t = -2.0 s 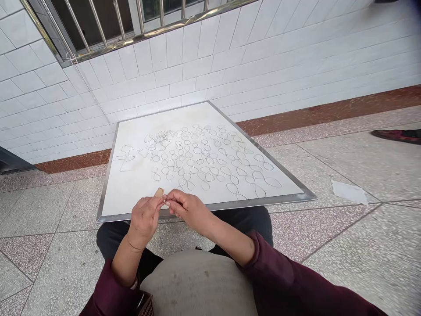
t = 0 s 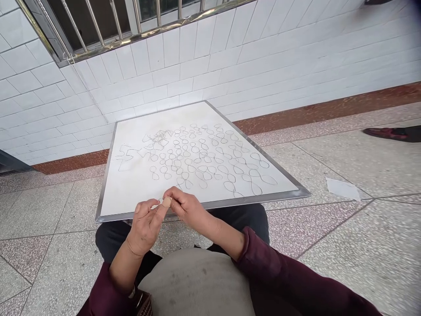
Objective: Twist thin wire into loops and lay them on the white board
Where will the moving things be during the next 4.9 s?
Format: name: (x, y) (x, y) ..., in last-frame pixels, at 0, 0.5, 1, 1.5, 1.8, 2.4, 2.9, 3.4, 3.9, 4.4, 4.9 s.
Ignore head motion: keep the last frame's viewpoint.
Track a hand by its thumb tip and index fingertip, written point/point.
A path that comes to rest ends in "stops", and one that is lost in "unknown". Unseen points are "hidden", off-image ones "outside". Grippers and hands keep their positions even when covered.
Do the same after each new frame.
thin metal wire: (162, 202) (164, 202) (163, 201) (166, 197) (162, 199) (163, 214) (163, 217) (165, 218) stops
left hand: (161, 211)/(167, 199) (161, 202)/(144, 183) (154, 201)/(143, 187) (161, 208)/(157, 196) (157, 207)/(155, 191) (164, 216)/(156, 191) (165, 217)/(157, 193) (167, 217)/(158, 195) (169, 219)/(165, 199) stops
right hand: (167, 199)/(167, 203) (168, 197)/(165, 199) (167, 195)/(167, 198) (171, 187)/(172, 189) (166, 196)/(165, 199) (164, 211)/(164, 217) (164, 214)/(164, 219) (166, 215)/(166, 218) (167, 218)/(170, 221) (169, 219)/(167, 222) (168, 220)/(168, 219)

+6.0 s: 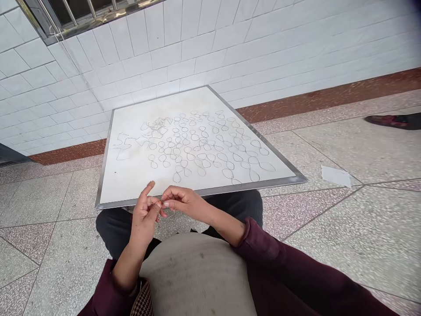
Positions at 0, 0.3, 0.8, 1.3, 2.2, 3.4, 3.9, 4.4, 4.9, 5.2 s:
thin metal wire: (162, 205) (160, 205) (160, 202) (158, 202) (160, 197) (167, 202) (168, 203) (173, 205) (166, 205) (166, 204)
left hand: (160, 199)/(152, 182) (156, 198)/(151, 183) (154, 195)/(148, 181) (150, 193)/(142, 181) (154, 196)/(147, 182) (165, 203)/(157, 187) (166, 204)/(160, 189) (167, 204)/(158, 188) (169, 204)/(162, 191) (170, 205)/(164, 192)
right hand: (163, 204)/(164, 204) (164, 203)/(162, 206) (164, 199)/(165, 204) (167, 199)/(164, 201) (168, 200)/(169, 204) (170, 194)/(167, 195) (170, 196)/(167, 199) (171, 193)/(169, 194) (167, 200)/(161, 197) (165, 198)/(164, 201)

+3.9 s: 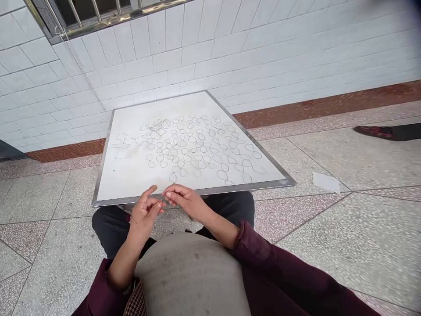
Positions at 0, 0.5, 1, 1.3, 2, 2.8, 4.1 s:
right hand: (166, 193)/(163, 196) (167, 190)/(166, 192) (163, 197)/(158, 194) (162, 196)/(160, 199) (162, 198)/(161, 202) (163, 199)/(162, 206) (166, 189)/(162, 193)

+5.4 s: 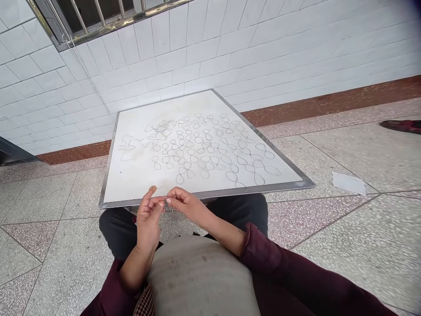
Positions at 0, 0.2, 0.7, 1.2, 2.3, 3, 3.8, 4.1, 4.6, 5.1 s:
right hand: (165, 199)/(169, 202) (166, 199)/(169, 202) (166, 198)/(168, 202) (167, 195)/(166, 200) (167, 206)/(165, 202) (168, 202)/(169, 203) (170, 196)/(173, 202) (168, 199)/(171, 204) (170, 196)/(171, 202) (165, 209)/(164, 200)

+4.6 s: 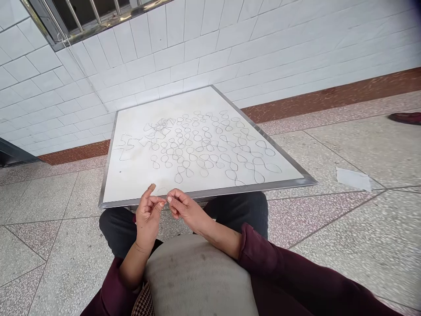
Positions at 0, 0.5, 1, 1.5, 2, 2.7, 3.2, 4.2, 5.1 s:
left hand: (162, 201)/(153, 185) (157, 199)/(150, 188) (155, 198)/(147, 187) (162, 202)/(155, 187) (165, 204)/(158, 191) (169, 208)/(161, 192) (168, 207)/(160, 190) (158, 203)/(155, 190) (161, 203)/(158, 191)
right hand: (167, 197)/(169, 202) (162, 209)/(162, 200) (163, 203)/(164, 195) (167, 197)/(164, 196) (166, 199)/(166, 200) (166, 203)/(167, 207) (166, 206)/(167, 209) (167, 207)/(164, 206) (168, 203)/(165, 205)

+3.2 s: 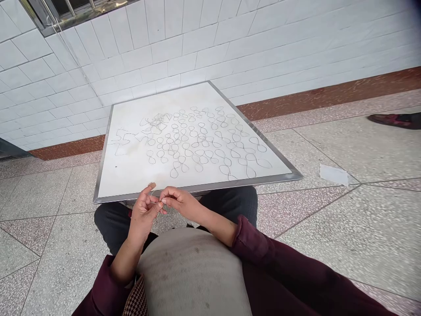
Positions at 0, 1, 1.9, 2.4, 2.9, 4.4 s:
thin metal wire: (161, 202) (158, 201) (158, 199) (158, 198) (161, 191) (160, 170)
left hand: (164, 201)/(155, 184) (153, 197)/(151, 184) (156, 197)/(154, 185) (157, 196)/(153, 182) (161, 190)/(158, 178) (158, 173)/(158, 164)
right hand: (161, 199)/(162, 203) (163, 200)/(159, 199) (163, 197)/(160, 199) (164, 196)/(161, 198) (165, 191)/(164, 192) (168, 198)/(167, 200)

